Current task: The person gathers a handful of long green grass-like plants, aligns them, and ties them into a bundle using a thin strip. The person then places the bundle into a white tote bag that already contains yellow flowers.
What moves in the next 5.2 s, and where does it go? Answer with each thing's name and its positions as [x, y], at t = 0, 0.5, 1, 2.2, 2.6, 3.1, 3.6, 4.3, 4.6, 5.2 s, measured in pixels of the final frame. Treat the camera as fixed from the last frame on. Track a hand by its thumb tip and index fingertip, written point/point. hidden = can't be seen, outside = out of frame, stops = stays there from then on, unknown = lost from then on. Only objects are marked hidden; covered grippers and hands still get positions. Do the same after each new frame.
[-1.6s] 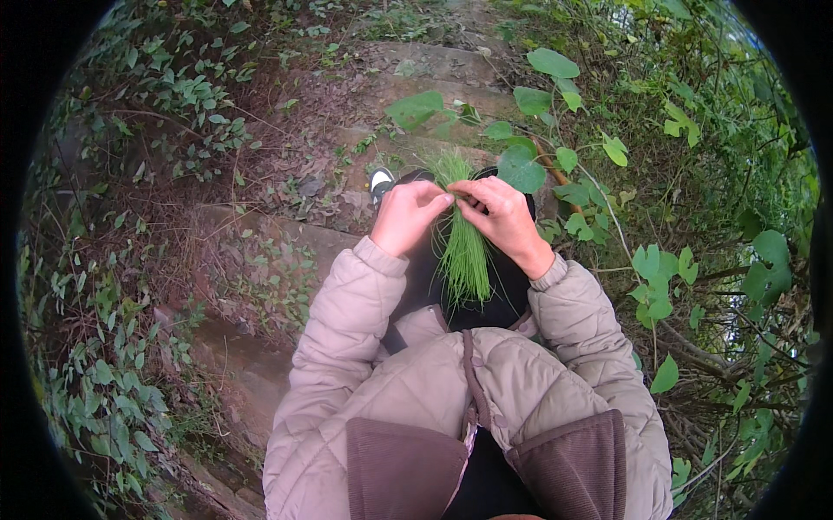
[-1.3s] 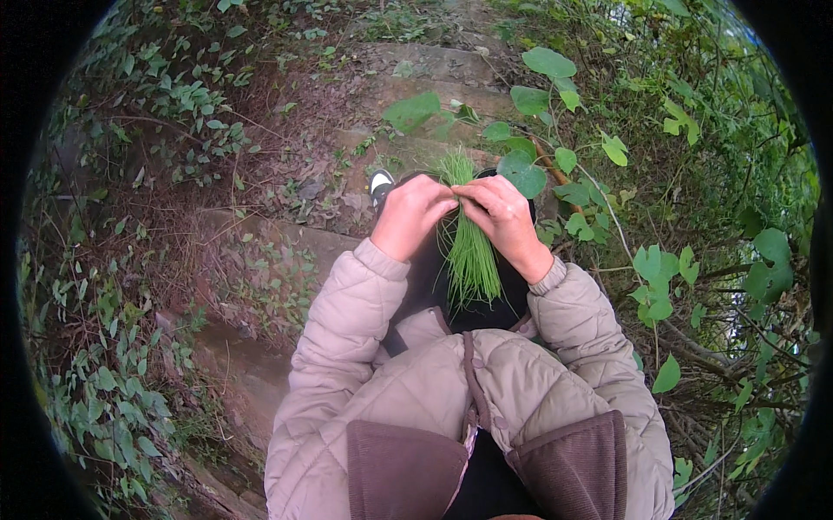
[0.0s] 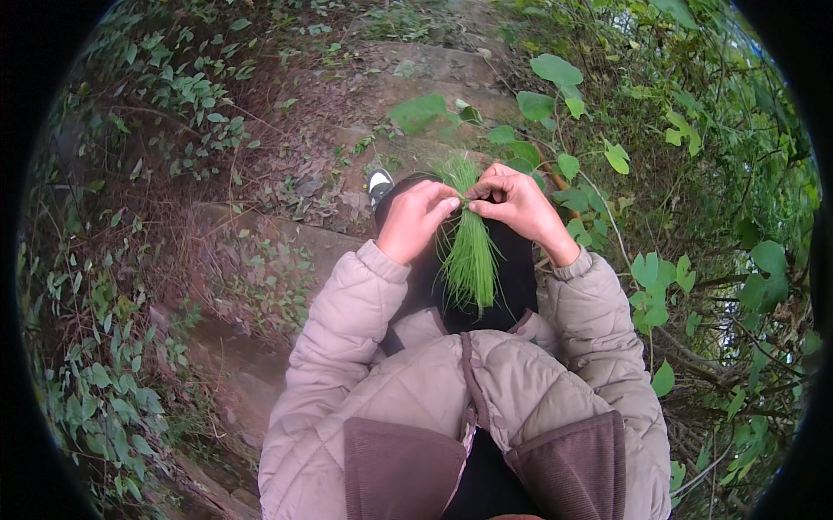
bundle of green grass: [467, 233] [464, 232] [462, 231] [268, 313] [320, 285] stops
white tote bag with yellow flowers: hidden hidden hidden [462, 259] [462, 259] [473, 251] [465, 247] stops
left hand: [453, 203]/[451, 198] [448, 203]/[450, 204] [444, 198]/[444, 196] [258, 289]/[258, 286] [288, 300]/[289, 298] [458, 210]/[460, 193] [473, 196]/[437, 185] [430, 220]/[433, 216] [434, 229]/[438, 224] [439, 258]/[433, 248]
right hand: [475, 210]/[471, 198] [472, 207]/[468, 196] [466, 217]/[460, 205] [475, 169]/[463, 122] [495, 197]/[482, 173] [504, 205]/[504, 202] [475, 253]/[477, 253] [457, 246]/[477, 250] [469, 202]/[485, 184] [501, 209]/[503, 172]

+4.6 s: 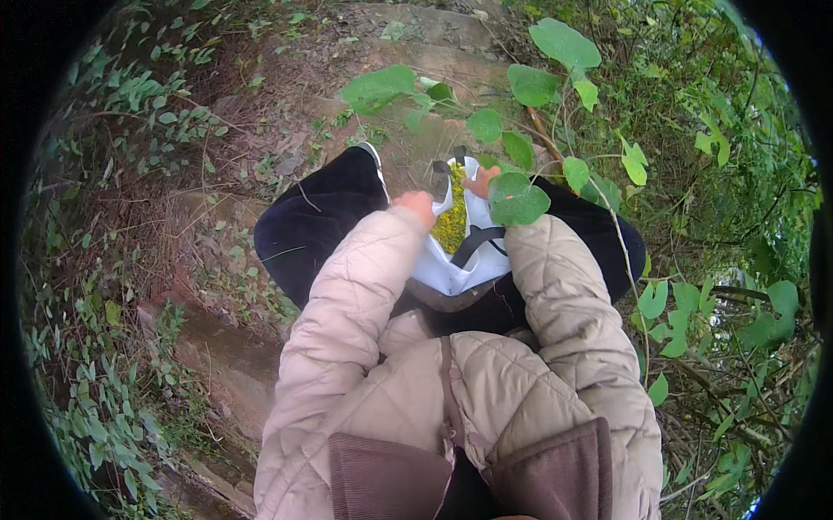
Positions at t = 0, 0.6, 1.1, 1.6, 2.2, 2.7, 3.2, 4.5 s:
white tote bag with yellow flowers: [456, 227] [458, 230] [395, 225] [417, 396] [439, 314] [440, 276] [445, 279] [418, 284]
left hand: [423, 212]/[427, 206] [428, 246]/[421, 234] [260, 215]/[270, 214] [263, 322]/[271, 325] [332, 365]/[301, 346] [350, 385]/[365, 375] [328, 365]/[341, 368] [393, 371]/[413, 380]
right hand: [462, 180]/[480, 160] [497, 193]/[501, 154] [597, 213]/[596, 163] [659, 349]/[717, 308] [620, 326]/[607, 289] [563, 373]/[533, 325] [611, 325]/[588, 316] [444, 207]/[426, 198]

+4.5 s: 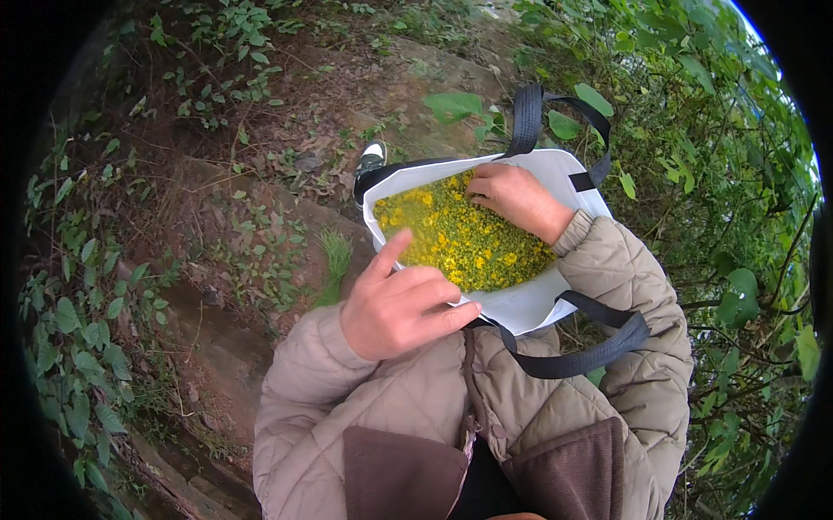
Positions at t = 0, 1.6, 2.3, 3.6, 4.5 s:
left hand: [451, 310]/[475, 312] [495, 229]/[490, 223] [484, 247]/[490, 226] [501, 263]/[502, 212] [495, 252]/[506, 195]
right hand: [482, 201]/[469, 191] [515, 218]/[519, 201] [655, 92]/[658, 68] [524, 222]/[517, 217] [509, 253]/[514, 220]

